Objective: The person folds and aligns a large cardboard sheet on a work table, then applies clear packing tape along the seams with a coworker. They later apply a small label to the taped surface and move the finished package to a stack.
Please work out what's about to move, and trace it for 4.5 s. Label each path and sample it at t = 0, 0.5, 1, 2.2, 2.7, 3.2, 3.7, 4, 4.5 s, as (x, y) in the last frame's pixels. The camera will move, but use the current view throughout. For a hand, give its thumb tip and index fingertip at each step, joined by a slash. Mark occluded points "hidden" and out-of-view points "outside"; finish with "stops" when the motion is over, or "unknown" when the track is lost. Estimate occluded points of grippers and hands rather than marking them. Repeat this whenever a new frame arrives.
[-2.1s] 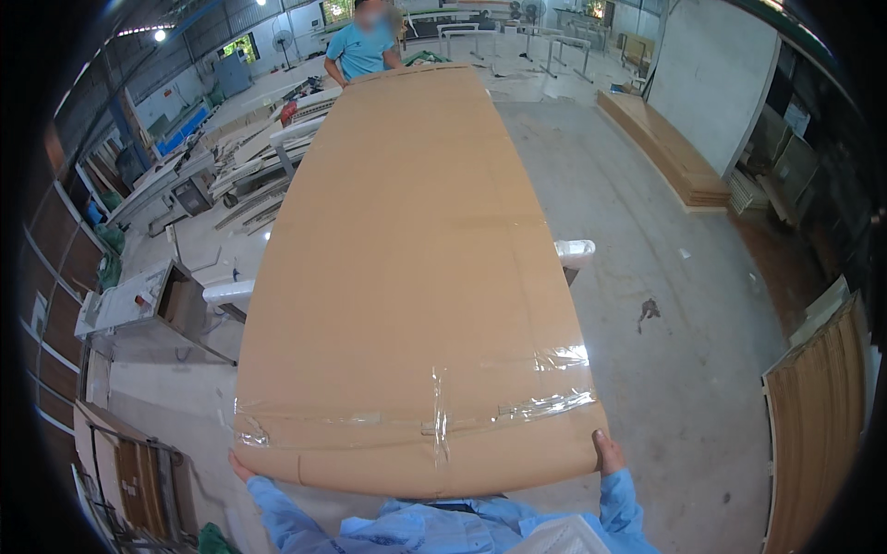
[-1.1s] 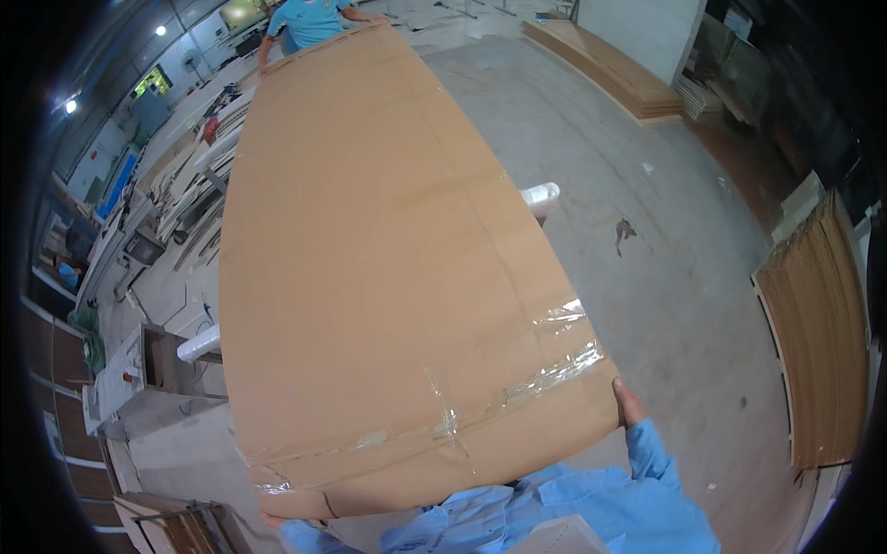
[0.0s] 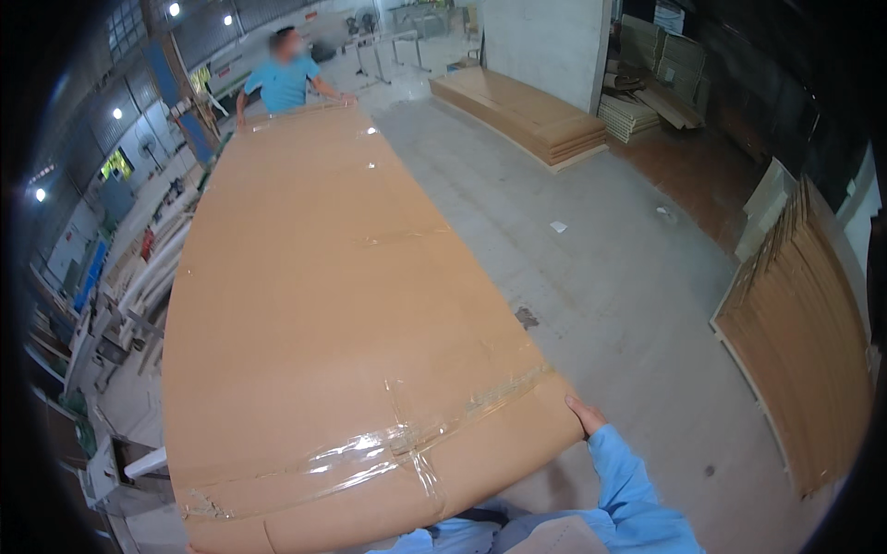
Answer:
large flat taped cardboard package: (319, 284) (459, 163) (499, 117) (516, 99) (528, 113) (533, 122) (512, 151) stops
left hand: (192, 528)/(198, 512) (298, 418)/(304, 401) (429, 264)/(426, 265) (514, 157)/(513, 162) (522, 162)/(523, 163) (526, 163)/(526, 165) (534, 156)/(533, 166) (543, 160)/(544, 168) (550, 147)/(552, 152)
right hand: (569, 394)/(564, 404) (631, 238)/(625, 252) (619, 152)/(622, 167) (584, 107)/(587, 115) (591, 119)/(595, 128) (595, 122)/(601, 131) (605, 128)/(607, 130) (590, 146)/(591, 150) (598, 128)/(599, 130)

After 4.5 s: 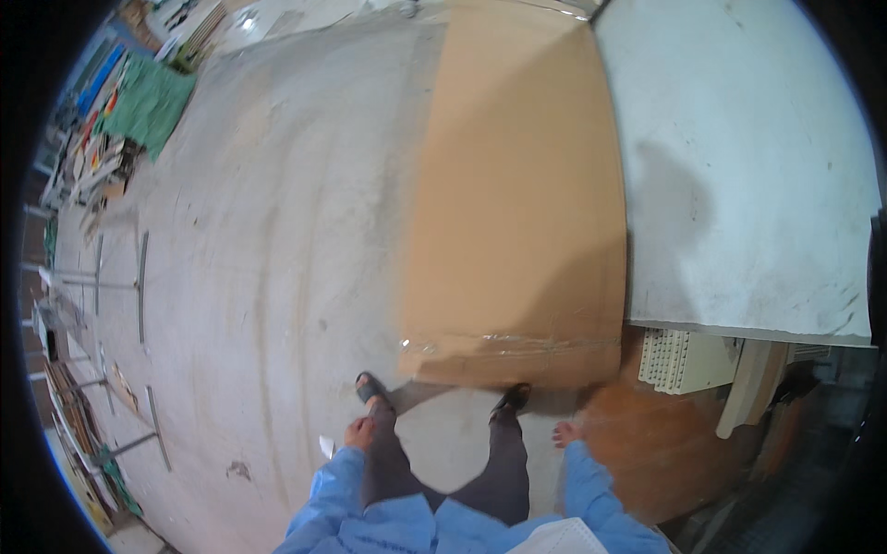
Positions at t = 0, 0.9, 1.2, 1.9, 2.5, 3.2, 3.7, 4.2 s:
left hand: (367, 419)/(373, 420) (274, 365)/(283, 366) (265, 378)/(272, 381) (256, 206)/(263, 213) (293, 55)/(296, 63) outside outside outside
right hand: (555, 424)/(553, 425) (454, 362)/(459, 366) (466, 305)/(467, 315) (404, 83)/(406, 93) (446, 62)/(445, 69) outside outside outside

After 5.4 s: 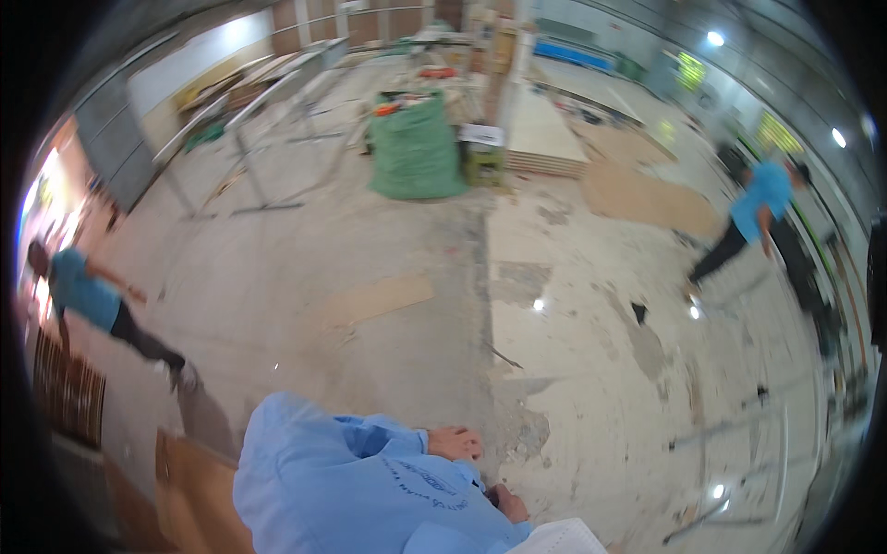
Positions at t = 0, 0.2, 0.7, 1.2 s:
left hand: (468, 466)/(472, 456) (458, 481)/(466, 475) (433, 472)/(429, 461) (420, 453)/(421, 439)
right hand: (478, 497)/(487, 493) (477, 492)/(487, 491) (471, 484)/(477, 480) (453, 469)/(463, 461)

